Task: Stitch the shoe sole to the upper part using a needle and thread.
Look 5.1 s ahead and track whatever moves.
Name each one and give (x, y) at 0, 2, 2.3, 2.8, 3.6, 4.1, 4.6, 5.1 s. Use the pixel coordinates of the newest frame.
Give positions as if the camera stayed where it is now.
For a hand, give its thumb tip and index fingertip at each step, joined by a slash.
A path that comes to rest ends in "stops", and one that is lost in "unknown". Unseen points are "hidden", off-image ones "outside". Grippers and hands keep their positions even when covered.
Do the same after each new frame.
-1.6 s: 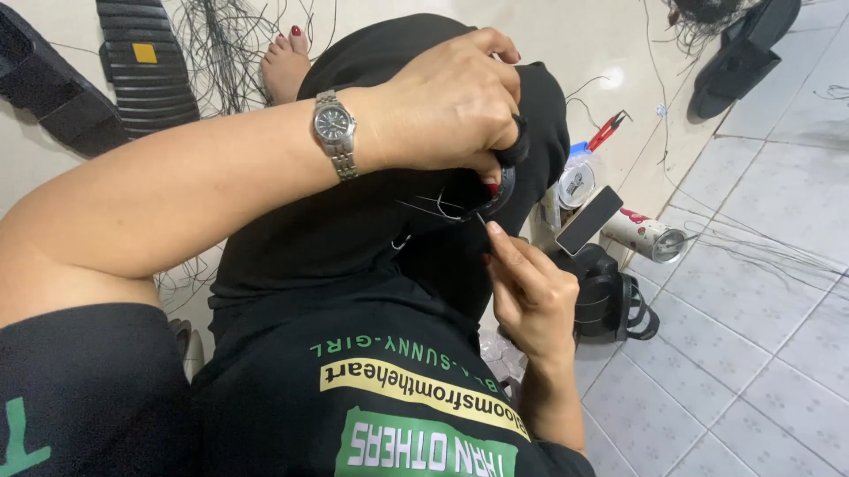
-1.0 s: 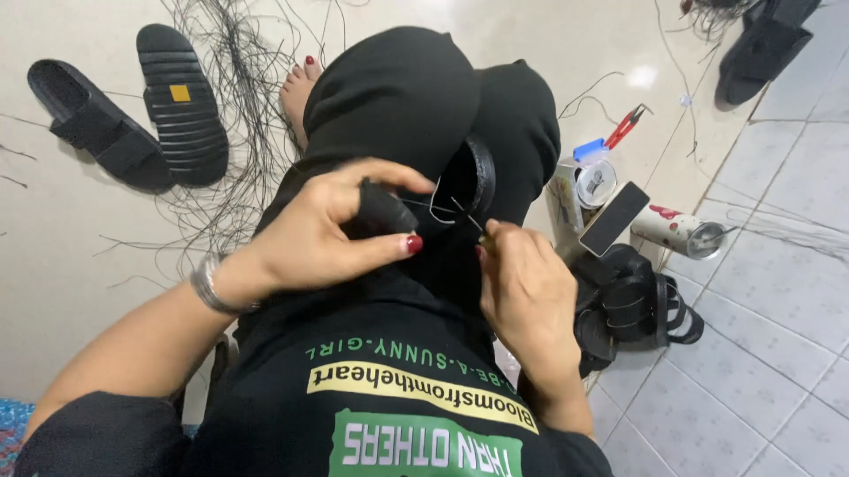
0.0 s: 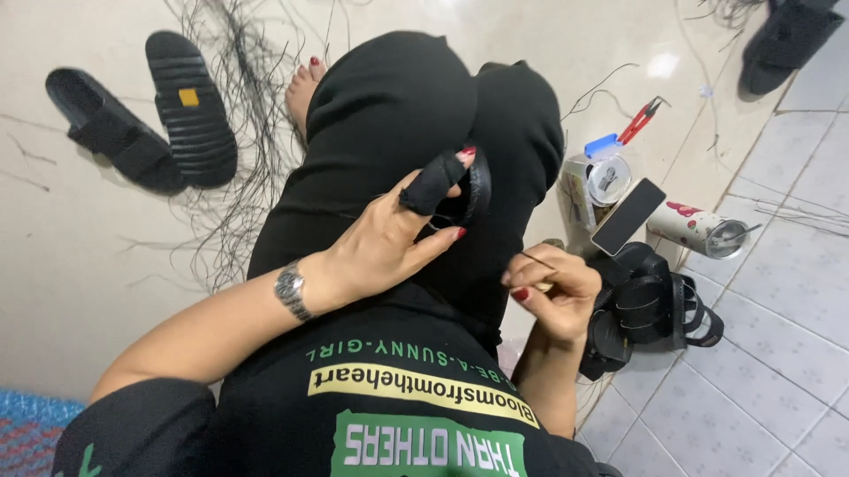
wooden-handled stitching awl: (541, 265) (502, 271) (519, 259) (522, 256) (527, 250) (487, 222) (487, 230) (552, 292)
black stitching thread: (483, 249) (445, 234) (457, 226) (425, 239) (429, 217) (429, 217) (458, 230) (499, 248)
left hand: (457, 229)/(457, 199) (400, 241)/(408, 222) (460, 189)/(476, 217) (318, 175)/(368, 195) (498, 181)/(467, 155) (495, 175)/(470, 149) (427, 261)/(448, 249) (446, 243)/(459, 197)
right hand: (501, 292)/(504, 282) (470, 248)/(486, 225) (482, 230)/(484, 237) (496, 374)/(449, 357) (525, 270)/(496, 215) (491, 253)/(491, 222) (500, 257)/(493, 232) (542, 302)/(534, 255)

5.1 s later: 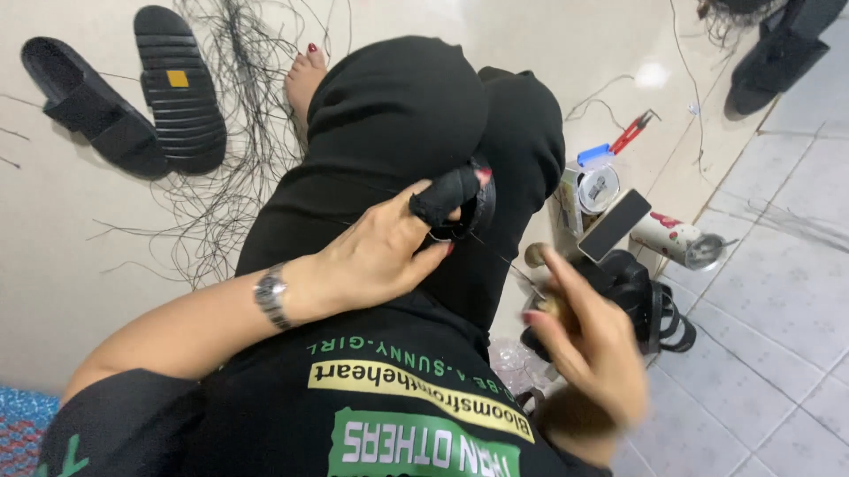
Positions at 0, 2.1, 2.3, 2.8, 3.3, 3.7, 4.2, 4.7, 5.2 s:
wooden-handled stitching awl: (549, 302) (514, 270) (520, 233) (504, 215) (551, 285) (540, 267) (527, 245) (524, 246) (496, 225)
black sandal with partly stitched sole: (478, 201) (472, 189) (472, 189) (477, 179) (477, 183) stops
black stitching thread: (496, 254) (461, 237) (443, 217) (410, 178) (381, 144) (344, 212) (382, 182) (426, 216) (426, 216)
left hand: (447, 250)/(462, 204) (453, 222)/(415, 224) (453, 200)/(421, 204) (451, 215)/(438, 217) (133, 99)/(123, 59) (487, 285)/(453, 223) (50, 30)/outside (495, 171)/(471, 153) (496, 165)/(475, 151)
right hand: (538, 311)/(534, 264) (477, 243)/(477, 247) (482, 211)/(486, 205) (487, 199)/(509, 158) (557, 301)/(549, 264) (542, 262)/(551, 210) (524, 245)/(493, 215) (519, 265)/(501, 211) (496, 244)/(497, 217)

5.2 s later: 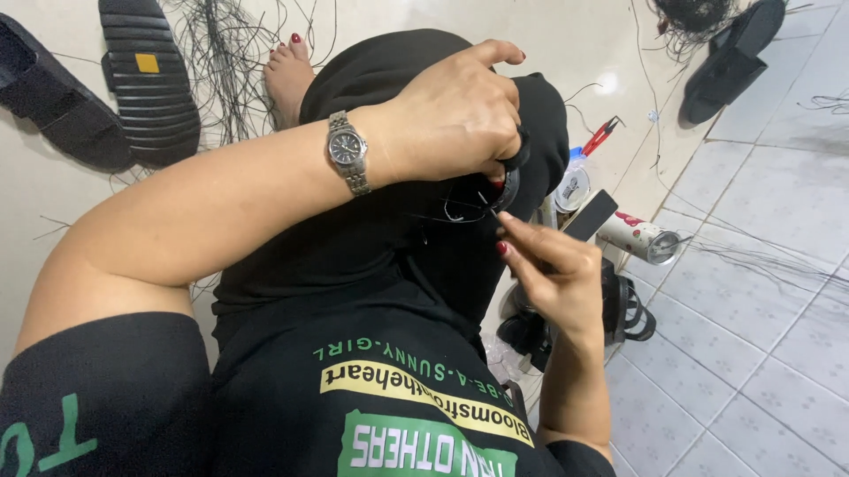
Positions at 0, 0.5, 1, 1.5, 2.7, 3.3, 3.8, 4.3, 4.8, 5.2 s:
wooden-handled stitching awl: (501, 228) (499, 236) (545, 302) (547, 278) (564, 278) (511, 244) (430, 353) (528, 258) (531, 259) (520, 245)
black stitching thread: (431, 219) (480, 231) (500, 254) (490, 258) (499, 233) (458, 231) (416, 214) (383, 201) (482, 229) (482, 229)
left hand: (499, 169)/(480, 154) (456, 255)/(475, 242) (466, 241)/(468, 233) (484, 228)/(472, 214) (436, 227)/(401, 225) (443, 238)/(414, 235) (487, 267)/(446, 264) (193, 85)/(75, 16) (484, 232)/(457, 197) (495, 229)/(458, 183)
right hand: (501, 246)/(503, 220) (510, 259)/(505, 238) (535, 314)/(543, 265) (501, 290)/(504, 283) (555, 246)/(567, 229) (475, 219)/(522, 181) (454, 347)/(428, 318) (528, 254)/(497, 228) (533, 279)/(504, 220) (523, 254)/(498, 225)

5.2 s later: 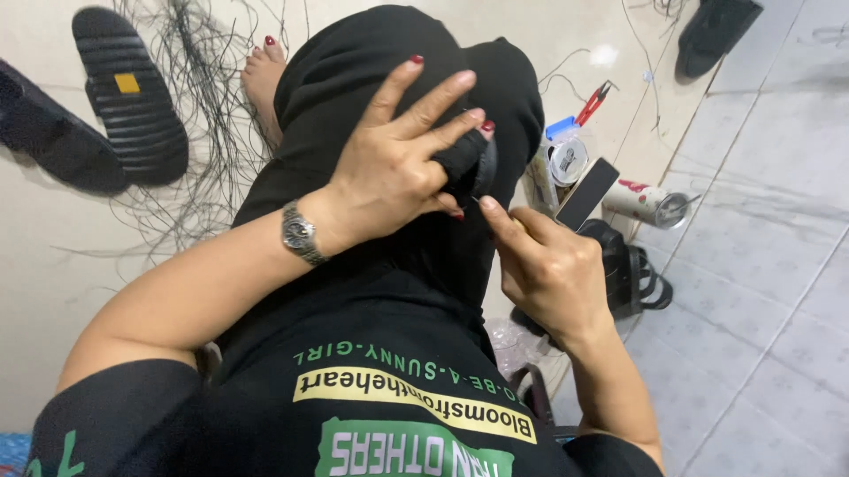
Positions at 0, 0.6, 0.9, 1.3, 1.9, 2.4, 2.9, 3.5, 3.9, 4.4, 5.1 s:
wooden-handled stitching awl: (512, 223) (520, 272) stops
black sandal with partly stitched sole: (478, 167) (461, 185) stops
white printed paper slip: hidden hidden (569, 171) (537, 164) (574, 148) (627, 162) (608, 153) (607, 132) (603, 136) stops
left hand: (484, 209)/(441, 167) (425, 163)/(419, 101) (416, 155)/(404, 97) (387, 141)/(378, 81) (393, 143)/(371, 81) (638, 147)/(640, 77) (578, 163)/(605, 85) (607, 91)/(610, 15) (600, 86)/(605, 18) (597, 90)/(610, 27) (596, 94)/(606, 29)
right hand: (516, 231)/(485, 203) (585, 191)/(583, 183) (570, 183)/(570, 175) (549, 185)/(545, 174) (580, 155)/(576, 153) (639, 185)/(646, 189) (653, 150)/(645, 152) (621, 165)/(625, 168) (616, 171)/(621, 171) stops

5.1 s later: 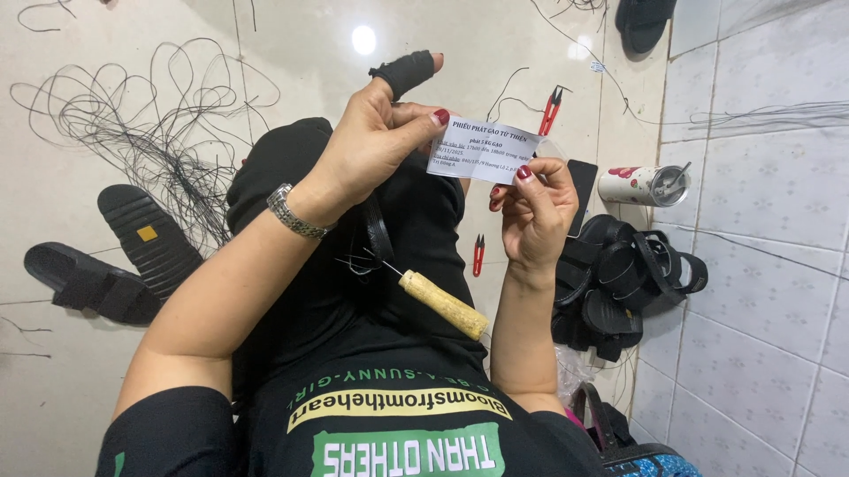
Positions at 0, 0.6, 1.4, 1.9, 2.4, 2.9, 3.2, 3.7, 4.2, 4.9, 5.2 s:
left hand: (443, 119)/(438, 59) (444, 131)/(437, 67) (442, 139)/(446, 96) (439, 130)/(454, 91) (437, 138)/(453, 93) (437, 139)/(450, 90) (435, 135)/(450, 98) (440, 111)/(459, 109) (430, 97)/(440, 80) (467, 174)/(454, 91) (466, 164)/(446, 103)
right hand: (520, 173)/(526, 171) (519, 176)/(522, 172) (504, 175)/(517, 162) (504, 175)/(515, 160) (502, 174)/(514, 161) (505, 171)/(514, 155) (500, 173)/(506, 163) (499, 170)/(507, 167) (498, 172)/(508, 173) (488, 170)/(473, 173) (493, 168)/(480, 153)

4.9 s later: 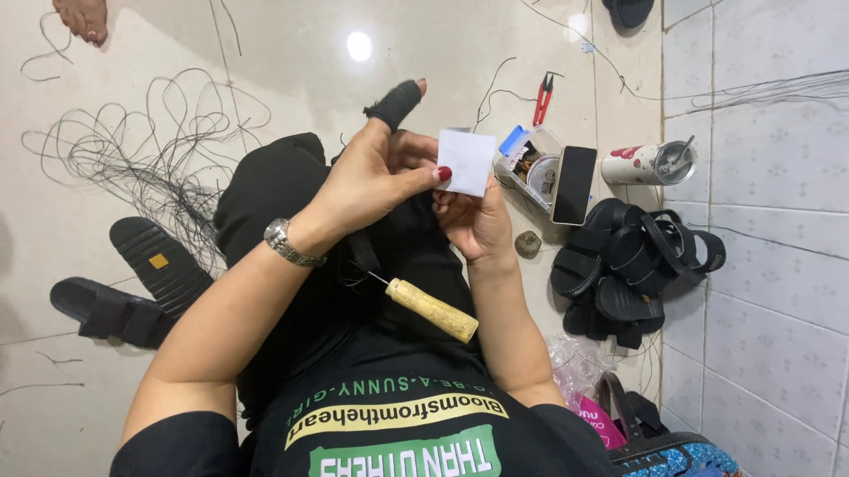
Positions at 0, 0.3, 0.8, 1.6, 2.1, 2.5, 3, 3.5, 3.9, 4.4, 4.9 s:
wooden-handled stitching awl: (430, 309) (430, 309) (430, 309) (430, 309) (430, 309) (380, 251) (407, 265) (473, 310) (492, 297) (443, 280) hidden
black sandal with partly stitched sole: (358, 257) (358, 257) (358, 257) (358, 257) (358, 257) (358, 257) (358, 257) (375, 238) (381, 239) (410, 214) (406, 209)
black stitching thread: hidden hidden hidden hidden hidden (357, 251) (376, 270) (421, 278) (433, 278) (402, 272) (301, 222)
white printed paper slip: (464, 162) (447, 157) (518, 197) (535, 174) (542, 165) stops
left hand: (442, 177)/(422, 95) (437, 167)/(412, 108) (257, 173)/(214, 126) (249, 170)/(209, 126) (281, 250)/(276, 245) (341, 265)/(318, 262) (359, 277)/(362, 263) (368, 276)/(367, 258) (381, 280)/(362, 283) (371, 303)/(347, 300) (349, 262)/(325, 240)
right hand: (472, 169)/(457, 173) (473, 167)/(461, 153) (531, 212)/(529, 211) (529, 195)/(516, 179) (570, 208)/(574, 183) (402, 265)/(386, 251) (414, 272)/(404, 260) (456, 324)/(442, 274) (449, 310)/(457, 306) (443, 260)/(437, 248) (573, 160)/(583, 123)

